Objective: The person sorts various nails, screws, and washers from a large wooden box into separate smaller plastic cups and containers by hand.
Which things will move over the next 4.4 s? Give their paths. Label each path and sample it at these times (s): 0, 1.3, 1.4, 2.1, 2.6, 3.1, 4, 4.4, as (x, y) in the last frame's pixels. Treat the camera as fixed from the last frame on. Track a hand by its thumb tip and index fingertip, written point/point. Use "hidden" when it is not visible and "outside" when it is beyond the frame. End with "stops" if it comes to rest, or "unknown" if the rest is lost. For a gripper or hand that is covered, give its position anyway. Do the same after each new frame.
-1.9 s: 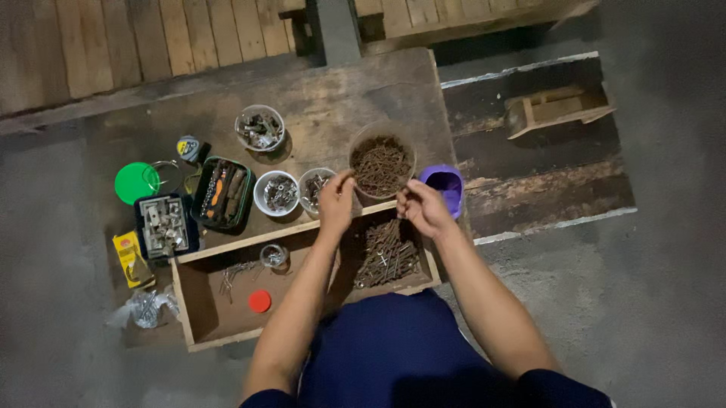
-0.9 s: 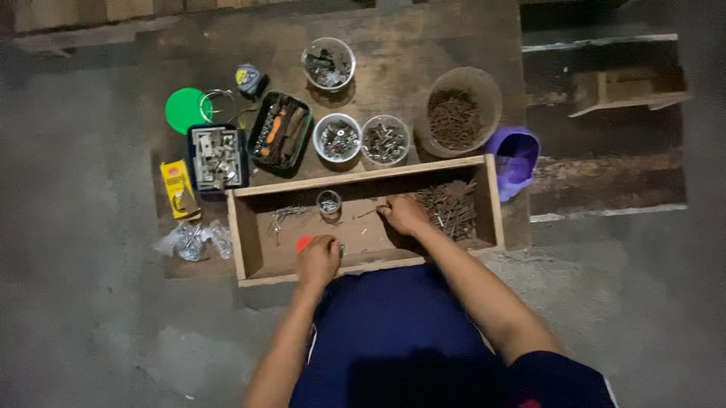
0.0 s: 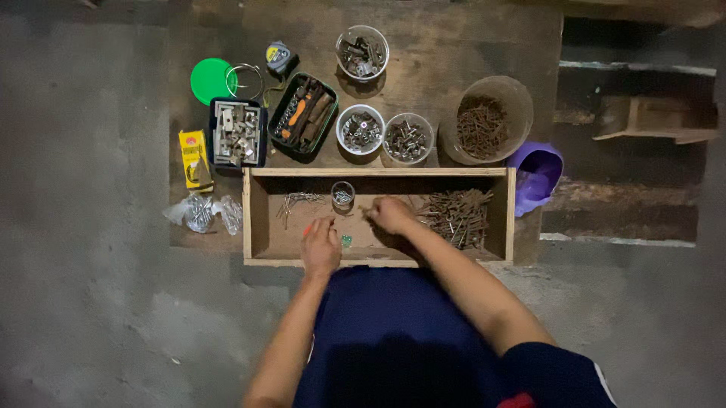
bunch of rusty nails: hidden (420, 228) (420, 229) (415, 212) (425, 203) (457, 209) (450, 205) (443, 205)
left hand: (331, 229)/(333, 217) (334, 224)/(330, 219) (336, 226)/(330, 219) (340, 225)/(336, 219) (372, 220)/(372, 208) (446, 204)/(451, 196) (436, 198)/(437, 194) (414, 191)/(416, 189)
right hand: (366, 213)/(376, 212) (425, 232)/(423, 226) (414, 233)/(417, 229) (424, 211)/(428, 213) (438, 199)/(435, 203) (470, 197)/(462, 197) (464, 194)/(454, 196) (464, 192)/(456, 193)

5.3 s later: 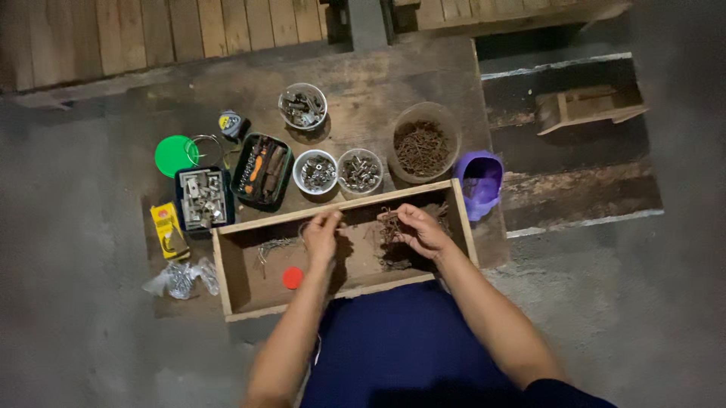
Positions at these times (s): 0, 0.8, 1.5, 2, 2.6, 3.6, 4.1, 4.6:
bunch of rusty nails: (391, 227) (390, 226) (393, 238) (393, 239) (392, 237) (393, 246) (389, 246) (383, 238)
left hand: (337, 214)/(339, 215) (298, 142)/(296, 140) (297, 131)/(294, 129) (297, 131)/(295, 128) (301, 178)/(300, 173) (335, 238)/(337, 230) (385, 231)/(392, 224) (368, 217)/(382, 216)
right hand: (401, 213)/(397, 216) (401, 214)/(399, 219) (405, 227)/(404, 232) (406, 231)/(402, 233) (406, 227)/(403, 229) (406, 237)/(403, 238) (399, 237)/(395, 239) (393, 235)/(390, 233)

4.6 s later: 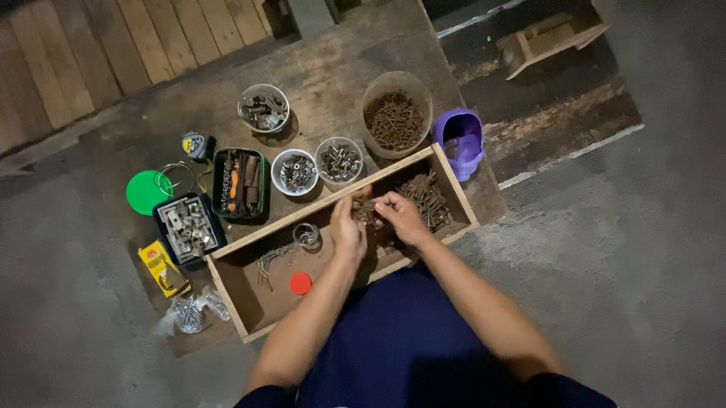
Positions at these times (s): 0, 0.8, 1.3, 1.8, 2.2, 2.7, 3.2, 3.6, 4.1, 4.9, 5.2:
bunch of rusty nails: (366, 211) (411, 191) (431, 175) (424, 132) (412, 126) (414, 124) (415, 122) (415, 122) (419, 120) stops
left hand: (345, 194)/(359, 189) (351, 181)/(376, 172) (366, 158)/(391, 152) (393, 105)/(394, 100) (408, 120)/(403, 110) (390, 118)/(388, 113) (404, 128)/(402, 124) (399, 123)/(411, 118) (408, 130)/(408, 122) (403, 123)/(415, 117) (407, 131)/(410, 126)
right hand: (376, 206)/(372, 205) (422, 174)/(409, 177) (439, 156)/(423, 161) (440, 121)/(427, 122) (421, 114)/(419, 119) (427, 111)/(420, 117) (430, 109)/(425, 115) (429, 109)/(426, 114) (435, 107)/(431, 111) (440, 107)/(427, 110) (444, 106)/(433, 110)

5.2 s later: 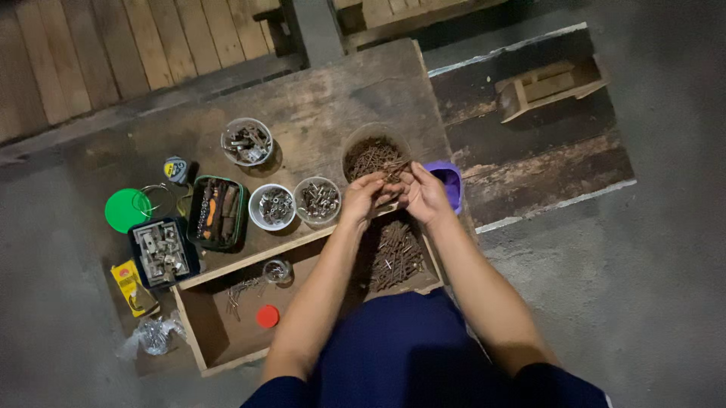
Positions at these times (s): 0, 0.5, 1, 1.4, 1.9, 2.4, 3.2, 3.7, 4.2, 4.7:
bunch of rusty nails: (395, 172) (399, 164) (389, 174) (382, 186) (383, 195) (386, 200) (382, 176) (388, 176) (391, 184) (393, 189)
left hand: (380, 181)/(384, 175) (321, 190)/(328, 197) (267, 262)/(267, 266) (273, 267)/(269, 267) (270, 261)/(270, 259) (336, 234)/(332, 217) (360, 171)/(364, 163) (360, 171)/(366, 160) (388, 171)/(388, 163) (374, 170)/(382, 164)
right hand: (417, 163)/(405, 166) (418, 160)/(412, 164) (407, 166)/(404, 172) (401, 176)/(395, 180) (400, 185)/(393, 189) (394, 186)/(393, 189) (407, 162)/(402, 165) (408, 163)/(400, 175) (401, 168)/(401, 181) (409, 169)/(390, 176)

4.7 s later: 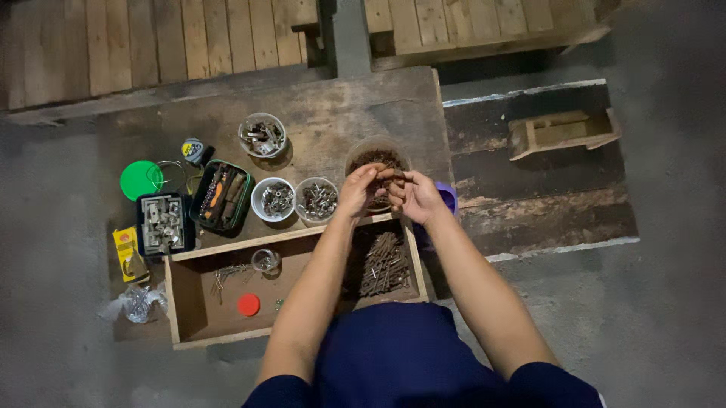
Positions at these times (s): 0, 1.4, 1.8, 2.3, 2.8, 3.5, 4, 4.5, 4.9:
bunch of rusty nails: hidden hidden hidden hidden hidden hidden (346, 258) (348, 261) (361, 255)
left hand: (372, 170)/(382, 166) (373, 180)/(368, 163) (364, 208)/(366, 203) (293, 271)/(290, 267) (292, 284)/(291, 280) (289, 285)/(289, 281) (287, 284)/(285, 281) (284, 284)/(279, 281) (286, 279)/(285, 272)
right hand: (405, 173)/(386, 176) (411, 170)/(406, 175) (375, 207)/(375, 208) (348, 253)/(356, 250) (345, 255)/(347, 247) (344, 250)/(352, 246) (342, 261)/(347, 258) (345, 261)/(347, 252) (353, 247)/(356, 253)

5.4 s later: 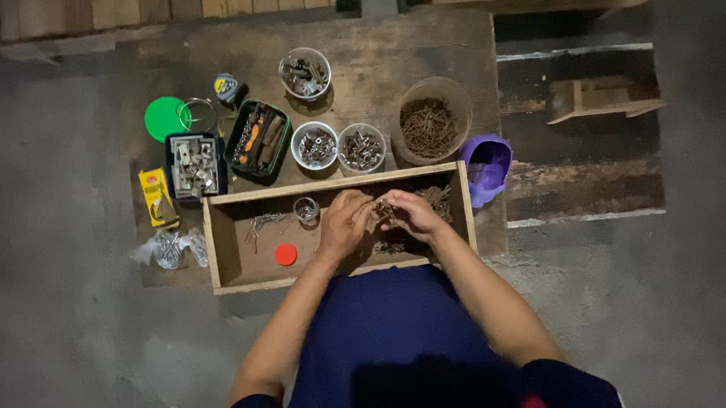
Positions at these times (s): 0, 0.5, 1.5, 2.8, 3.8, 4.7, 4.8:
bunch of rusty nails: (385, 212) (388, 216) (395, 209) (397, 205) (403, 207) (408, 200) (411, 198)
left hand: (370, 207)/(368, 196) (377, 209)/(381, 198) (305, 151)/(301, 143) (343, 200)/(343, 199) (372, 212)/(377, 205) (305, 214)/(300, 206) (316, 210)/(312, 203)
right hand: (390, 198)/(380, 202) (392, 200)/(382, 202) (400, 196)/(390, 200) (403, 192)/(392, 196) (409, 192)/(392, 194) (410, 184)/(389, 193) (413, 183)/(393, 191)

